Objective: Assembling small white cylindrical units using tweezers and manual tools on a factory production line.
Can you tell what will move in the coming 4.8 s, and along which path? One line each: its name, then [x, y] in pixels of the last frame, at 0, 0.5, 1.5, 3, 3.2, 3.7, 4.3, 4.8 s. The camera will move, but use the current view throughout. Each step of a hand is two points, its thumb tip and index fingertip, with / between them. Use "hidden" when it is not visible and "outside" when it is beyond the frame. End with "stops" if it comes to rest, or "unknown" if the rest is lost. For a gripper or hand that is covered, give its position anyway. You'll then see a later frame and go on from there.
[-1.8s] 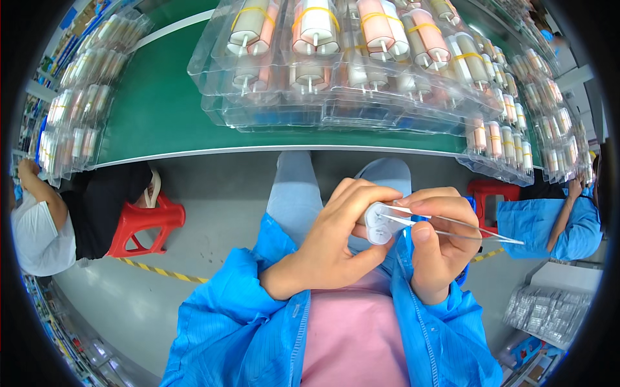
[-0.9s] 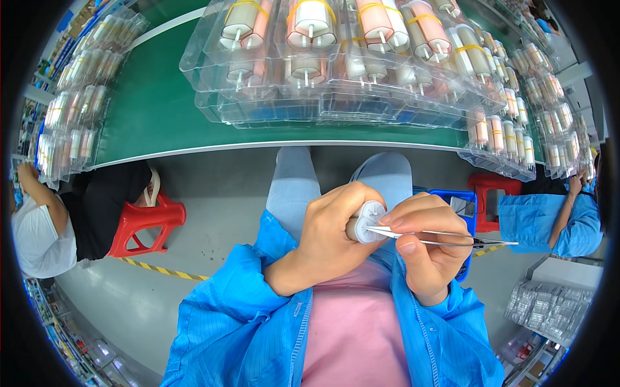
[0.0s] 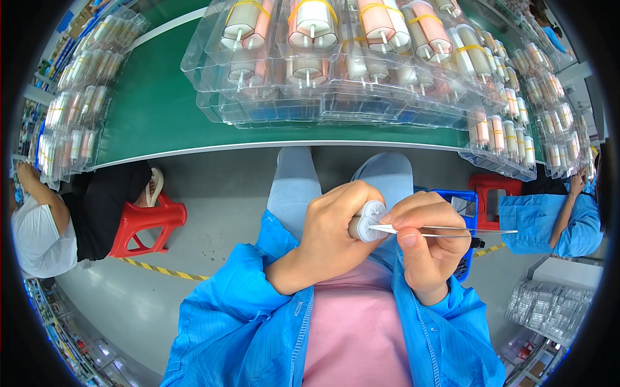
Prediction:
metal tweezers with white tips: [442, 231] [442, 234] [440, 241] [453, 240] [450, 240] stops
rubber-banded bundle of three cylinders: [368, 222] [368, 224] [366, 226] [366, 227] [365, 227] [364, 226] [369, 237] [369, 236]
left hand: [391, 227]/[378, 210] [390, 231]/[377, 214] [388, 229]/[378, 216] [391, 233]/[380, 218] [393, 236]/[380, 220] [400, 242]/[382, 222] [398, 235]/[383, 221] [393, 232]/[382, 220]
right hand: [392, 233]/[398, 220] [392, 236]/[399, 225] [381, 241]/[391, 230] [406, 247]/[410, 227] [401, 249]/[407, 228] [399, 250]/[406, 228] [400, 243]/[406, 222] [398, 244]/[404, 225]

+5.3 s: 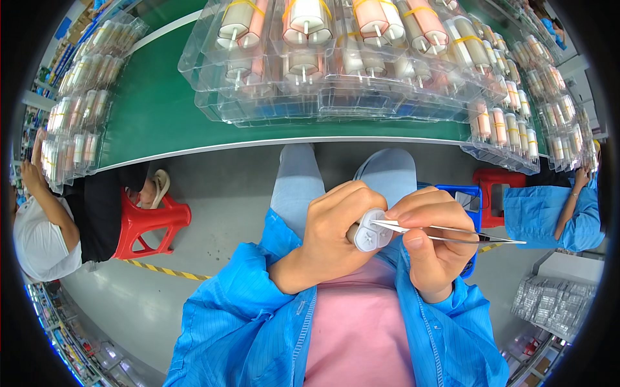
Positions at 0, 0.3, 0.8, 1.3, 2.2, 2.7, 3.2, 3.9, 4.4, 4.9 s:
metal tweezers with white tips: [448, 233] [447, 233] [447, 233] [448, 235] [456, 234] [458, 220] [454, 240] [446, 242] stops
rubber-banded bundle of three cylinders: [370, 230] [370, 230] [369, 231] [369, 231] [366, 230] [375, 218] [374, 219] stops
left hand: [394, 226]/[384, 214] [394, 226]/[384, 214] [395, 227]/[382, 215] [389, 224]/[381, 214] [395, 230]/[378, 216] [401, 232]/[392, 199] [400, 231]/[386, 199] [402, 231]/[388, 204] stops
right hand: [395, 235]/[403, 218] [396, 234]/[404, 217] [395, 232]/[403, 218] [389, 234]/[401, 220] [405, 236]/[413, 219] [410, 223]/[415, 206] [409, 241]/[415, 221] [391, 247]/[400, 227] [394, 239]/[404, 225] [385, 242]/[398, 229]

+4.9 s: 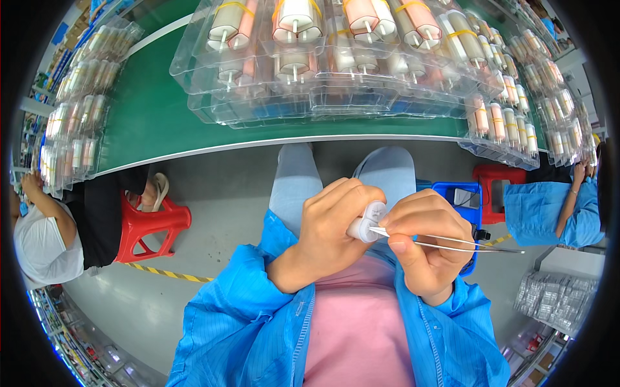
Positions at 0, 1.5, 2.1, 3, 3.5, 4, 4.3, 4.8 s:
metal tweezers with white tips: [446, 242] [448, 228] [449, 226] [451, 231] [471, 228] [492, 241] [502, 237] [498, 205]
rubber-banded bundle of three cylinders: [367, 222] [368, 230] [368, 231] [368, 232] [366, 225] [359, 250] [372, 255] [366, 219]
left hand: [388, 220]/[380, 204] [399, 240]/[388, 216] [401, 245]/[387, 219] [394, 233]/[383, 217] [392, 229]/[379, 211] [404, 273]/[391, 237] [420, 278]/[409, 238] [437, 260]/[407, 195]
right hand: [381, 242]/[393, 229] [396, 229]/[404, 214] [398, 228]/[406, 213] [386, 232]/[397, 221] [406, 236]/[417, 215] [465, 249]/[461, 220] [478, 238]/[476, 218] [477, 203]/[472, 189]

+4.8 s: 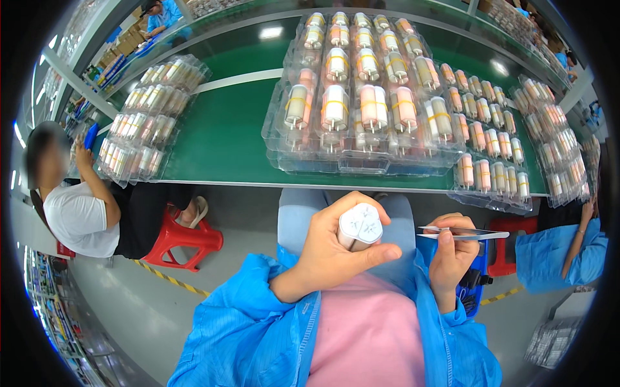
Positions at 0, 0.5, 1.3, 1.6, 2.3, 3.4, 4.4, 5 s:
metal tweezers with white tips: [462, 233] [467, 218] [460, 210] [457, 208] [456, 206] [456, 214] [423, 223] [404, 240]
rubber-banded bundle of three cylinders: [359, 227] [375, 206] [381, 210] [380, 211] [349, 170] hidden [298, 73] hidden
rubber-banded bundle of three cylinders: [336, 64] [336, 64] [336, 64] [336, 64] [336, 64] [334, 58] [354, 228] [362, 238]
left hand: [399, 254]/[384, 218] [393, 226]/[394, 184] [400, 233]/[382, 175] [397, 230]/[379, 175] [370, 181]/[342, 125] [346, 70]/[340, 49] [373, 232]/[366, 214] [376, 241]/[364, 226]
right hand: [443, 231]/[442, 223] [443, 217]/[442, 209] [433, 210]/[434, 202] [429, 210]/[430, 202] [428, 207]/[429, 201] [433, 214]/[431, 210] [404, 231]/[403, 214] [369, 247]/[374, 233]

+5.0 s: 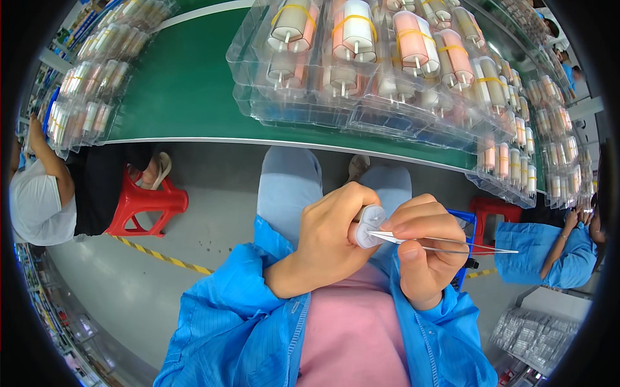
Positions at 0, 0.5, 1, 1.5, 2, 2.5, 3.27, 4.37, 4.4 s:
rubber-banded bundle of three cylinders: [369, 226] [369, 228] [369, 230] [368, 230] [365, 230] [368, 230] [365, 232] [366, 242] [366, 242]
left hand: [385, 228]/[375, 210] [386, 224]/[375, 211] [386, 225]/[375, 212] [382, 222]/[372, 214] [377, 226]/[371, 216] [377, 220]/[370, 214] [380, 226]/[371, 218] [392, 238]/[377, 226] [392, 238]/[377, 227]
right hand: [390, 250]/[398, 229] [392, 251]/[398, 230] [391, 250]/[397, 231] [390, 246]/[395, 233] [376, 250]/[390, 235] [373, 251]/[388, 240] [406, 243]/[409, 225] [396, 242]/[403, 228] [397, 242]/[404, 228]

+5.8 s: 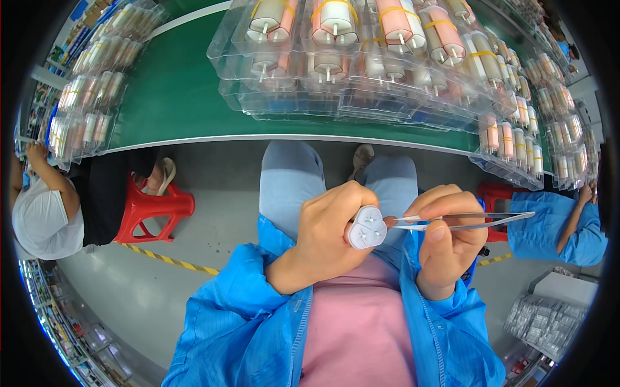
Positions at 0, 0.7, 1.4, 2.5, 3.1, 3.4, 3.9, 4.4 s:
metal tweezers with white tips: [461, 221] [464, 205] [445, 235] [444, 232] [444, 227] [444, 235] [447, 233] [450, 220]
rubber-banded bundle of three cylinders: [365, 228] [386, 210] [370, 220] hidden hidden [368, 219] [371, 219] [369, 225]
left hand: [388, 222]/[374, 211] [394, 228]/[394, 184] [387, 216]/[380, 202] unknown
right hand: [426, 229]/[427, 210] [435, 209]/[434, 188] [392, 245]/[400, 222] [392, 242]/[399, 220] [391, 233]/[399, 219] [379, 236]/[391, 223] [380, 235]/[389, 223] [405, 229]/[407, 209]

